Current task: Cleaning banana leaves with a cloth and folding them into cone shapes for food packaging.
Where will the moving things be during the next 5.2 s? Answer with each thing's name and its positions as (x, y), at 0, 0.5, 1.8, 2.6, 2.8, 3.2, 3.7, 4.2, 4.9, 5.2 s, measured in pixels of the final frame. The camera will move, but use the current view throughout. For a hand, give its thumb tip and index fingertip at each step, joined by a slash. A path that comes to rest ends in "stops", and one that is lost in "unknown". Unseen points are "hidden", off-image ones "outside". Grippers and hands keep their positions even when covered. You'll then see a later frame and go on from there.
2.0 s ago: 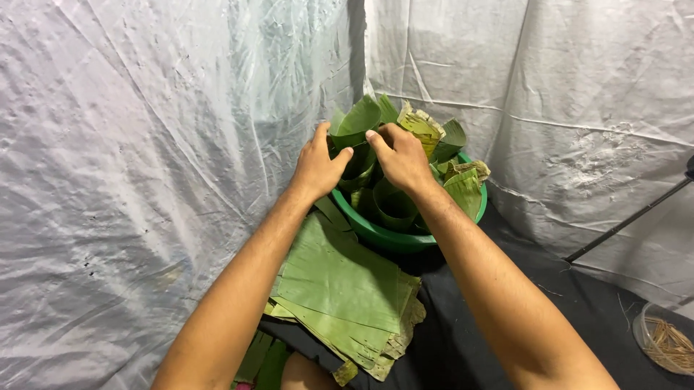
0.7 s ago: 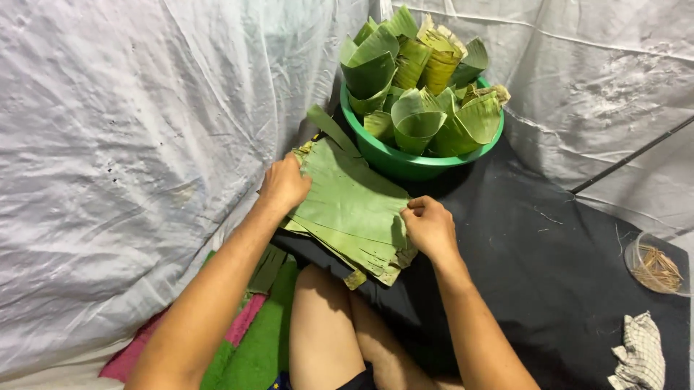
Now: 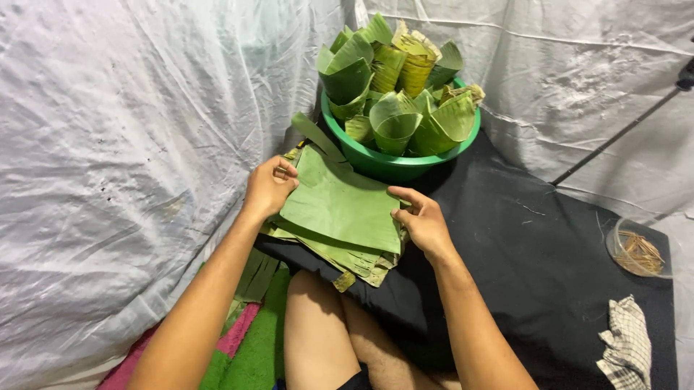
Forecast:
flat green banana leaf piece: (340, 204) (414, 233) (579, 303) stops
white checkered cloth: (627, 344) (627, 344) (644, 334) (484, 236) (491, 242) (556, 272) (611, 288) (490, 255) (559, 286) (597, 303)
left hand: (294, 185)/(295, 175) (346, 217)/(358, 195) (452, 280)/(468, 257) (456, 282)/(460, 261) (454, 282)/(464, 257) (453, 282)/(464, 255) (457, 284)/(470, 257) (457, 290)/(458, 263) stops
right hand: (394, 212)/(391, 190) (458, 250)/(459, 213) (596, 343)/(605, 319) (471, 263)/(468, 239) (477, 270)/(473, 246) (542, 303)/(539, 276) (590, 319)/(592, 290) (467, 284)/(469, 256) (537, 316)/(539, 287) (578, 332)/(577, 303)

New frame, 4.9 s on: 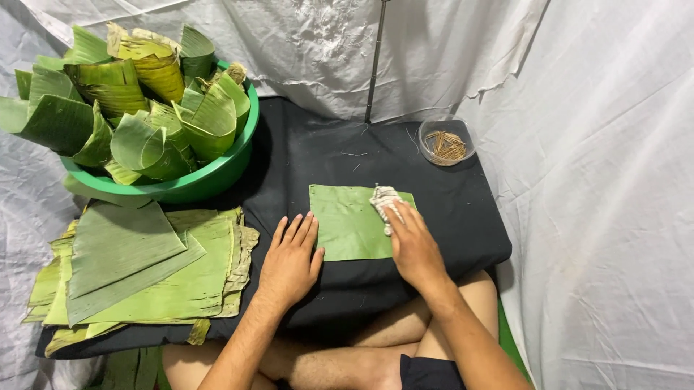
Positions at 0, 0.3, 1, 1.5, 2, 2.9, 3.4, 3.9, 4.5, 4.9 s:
white checkered cloth: (385, 203) (425, 201) (331, 220) (399, 211) (385, 198) (376, 219) (404, 206) (306, 237) (371, 232) (424, 230)
right hand: (394, 232)/(384, 208) (430, 225)/(421, 203) (342, 254)/(328, 225) (406, 243)/(393, 216) (396, 228)/(382, 201) (402, 249)/(388, 222) (411, 238)/(406, 209) (331, 273)/(318, 240) (395, 268)/(380, 235) (437, 261)/(424, 231)

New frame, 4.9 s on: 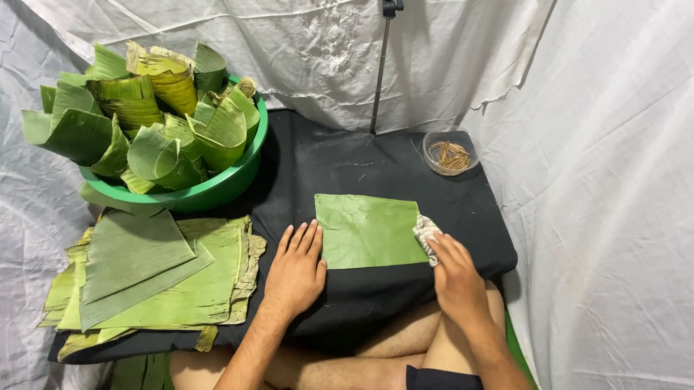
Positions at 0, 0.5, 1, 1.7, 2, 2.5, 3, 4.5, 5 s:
white checkered cloth: (427, 234) (358, 219) (341, 246) (449, 219) (451, 209) (476, 225) stops
left hand: (323, 261)/(316, 227) (323, 264)/(319, 231) (322, 261)/(314, 228) (322, 264)/(318, 230) (321, 264)/(317, 231) (322, 210)/(320, 190) (323, 216)/(321, 197) (325, 269)/(337, 259) (328, 255)/(336, 230)
right hand: (441, 268)/(428, 239) (377, 250)/(361, 228) (368, 278)/(353, 252) (465, 248)/(452, 229) (459, 238)/(451, 217) (412, 204)/(408, 197) (399, 210)/(399, 201) (422, 243)/(410, 237) (417, 259)/(410, 242)

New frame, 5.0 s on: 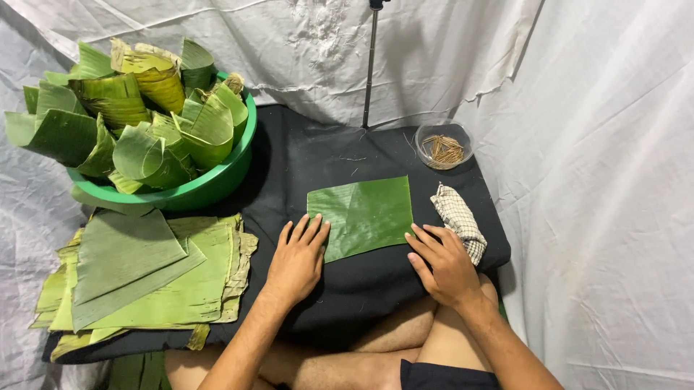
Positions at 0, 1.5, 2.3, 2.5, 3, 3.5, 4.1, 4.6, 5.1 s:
white checkered cloth: (460, 221) (344, 180) (376, 165) (318, 183) (311, 202) (363, 190) (389, 171) (301, 217) (353, 204)
left hand: (321, 250)/(329, 225) (322, 250)/(319, 222) (319, 252)/(315, 225) (317, 256)/(315, 230) (316, 258)/(310, 231) (316, 259)/(309, 231) (316, 257)/(310, 236) stops
right hand: (410, 253)/(403, 235) (364, 207)/(353, 192) (394, 191)/(386, 173) (343, 208)/(331, 192) (338, 231)/(328, 209) (385, 218)/(376, 198) (409, 198)/(400, 179) (329, 248)/(315, 227) (377, 233)/(365, 214)

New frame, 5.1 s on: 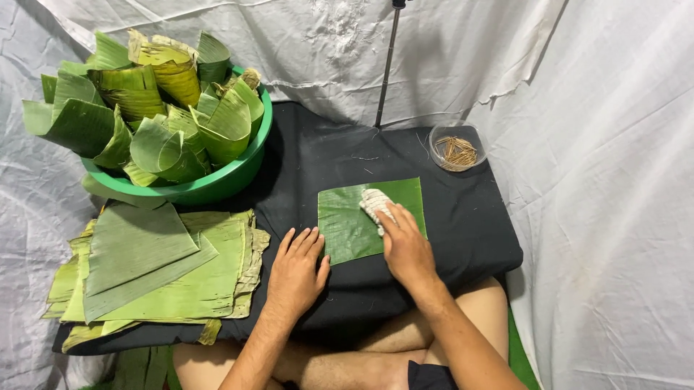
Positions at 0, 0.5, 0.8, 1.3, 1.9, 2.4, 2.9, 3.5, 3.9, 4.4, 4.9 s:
white checkered cloth: (376, 205) (418, 195) (405, 180) (327, 215) (395, 202) (427, 189) (324, 231) (377, 214) (424, 209) (354, 206) (331, 235)
left hand: (327, 257)/(322, 237) (325, 255)/(322, 237) (314, 222)/(318, 203) (314, 219)/(322, 193) (320, 218)/(321, 193) stops
right hand: (388, 233)/(377, 214) (430, 221)/(419, 203) (417, 207)/(406, 190) (337, 243)/(324, 224) (403, 230)/(394, 210) (432, 221)/(425, 197) (329, 265)/(323, 238) (382, 246)/(375, 224) (425, 242)/(422, 218) (370, 243)/(351, 219) (347, 269)/(334, 243)

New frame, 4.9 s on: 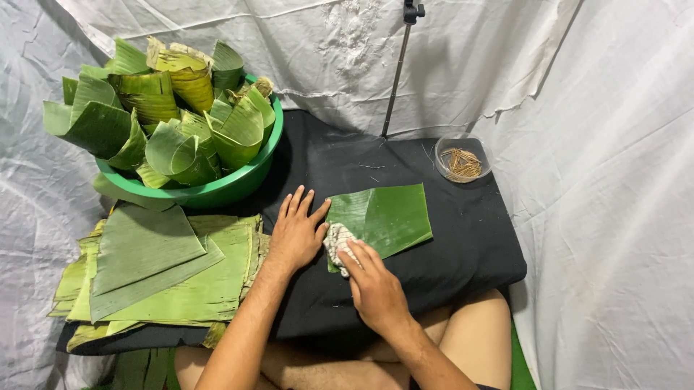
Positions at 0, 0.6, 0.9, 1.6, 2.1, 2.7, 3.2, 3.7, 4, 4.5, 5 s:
white checkered cloth: (339, 243) (401, 231) (428, 228) (339, 198) (354, 201) (425, 199) (497, 197) (507, 193) (521, 212) stops
left hand: (326, 224)/(324, 201) (327, 224)/(325, 200) (327, 224)/(325, 200) (325, 230)/(328, 204) (324, 228)/(327, 203) (325, 229)/(328, 203) (326, 230)/(329, 204) (323, 229)/(327, 203) (329, 206)/(328, 193) (332, 210)/(329, 202) (329, 195)/(330, 191)
right hand: (354, 277)/(342, 251) (404, 266)/(397, 238) (430, 262)/(425, 237) (357, 231)/(349, 209) (368, 234)/(362, 213) (419, 230)/(414, 207) (476, 229)/(476, 204) (468, 215)/(471, 204) (432, 197)/(427, 185) (417, 202)/(419, 189) (426, 184)/(420, 181)

